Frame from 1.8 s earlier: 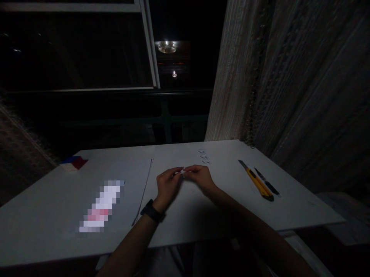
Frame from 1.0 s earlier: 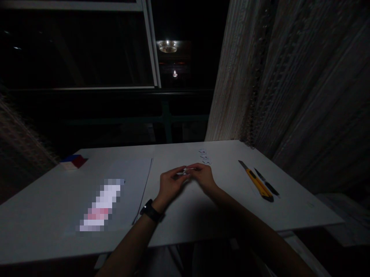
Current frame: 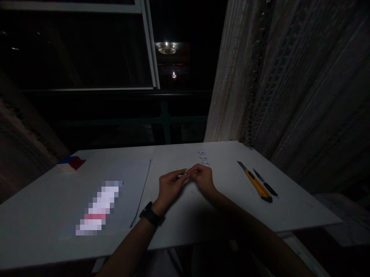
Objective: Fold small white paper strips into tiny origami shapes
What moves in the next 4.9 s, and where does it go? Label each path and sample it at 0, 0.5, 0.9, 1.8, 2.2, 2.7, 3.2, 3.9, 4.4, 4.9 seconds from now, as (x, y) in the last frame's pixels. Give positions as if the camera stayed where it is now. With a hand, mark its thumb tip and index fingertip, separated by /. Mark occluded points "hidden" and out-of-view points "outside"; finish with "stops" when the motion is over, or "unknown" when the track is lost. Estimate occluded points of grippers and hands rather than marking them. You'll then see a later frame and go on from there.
left hand: (188, 176)/(187, 171) (183, 173)/(186, 170) (182, 172)/(184, 169) (183, 172)/(185, 168) (181, 173)/(184, 169) (187, 176)/(187, 168) (190, 178)/(190, 171) (184, 171)/(185, 172) stops

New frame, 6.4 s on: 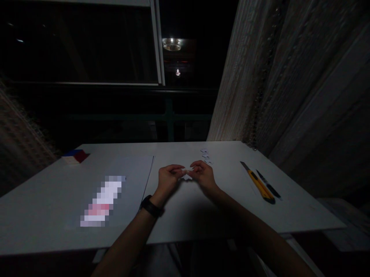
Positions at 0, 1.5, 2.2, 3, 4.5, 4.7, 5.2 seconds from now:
left hand: (187, 172)/(184, 168) (187, 169)/(184, 166) (189, 174)/(187, 167) (188, 175)/(188, 167) (184, 168)/(185, 170) (182, 166)/(183, 169) (187, 170)/(183, 171)
right hand: (188, 172)/(191, 167) (187, 172)/(191, 172) (186, 180)/(190, 171) (185, 180)/(187, 172) (190, 174)/(183, 170) (189, 174)/(185, 167) (187, 171)/(189, 177)

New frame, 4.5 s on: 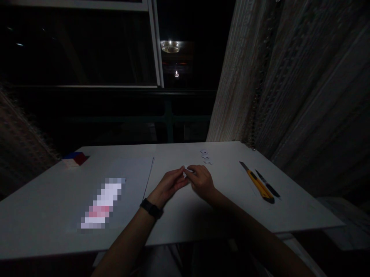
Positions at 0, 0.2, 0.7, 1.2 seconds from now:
right hand: (190, 175)/(183, 171) (189, 175)/(185, 167) (186, 172)/(189, 178) (187, 172)/(189, 178)

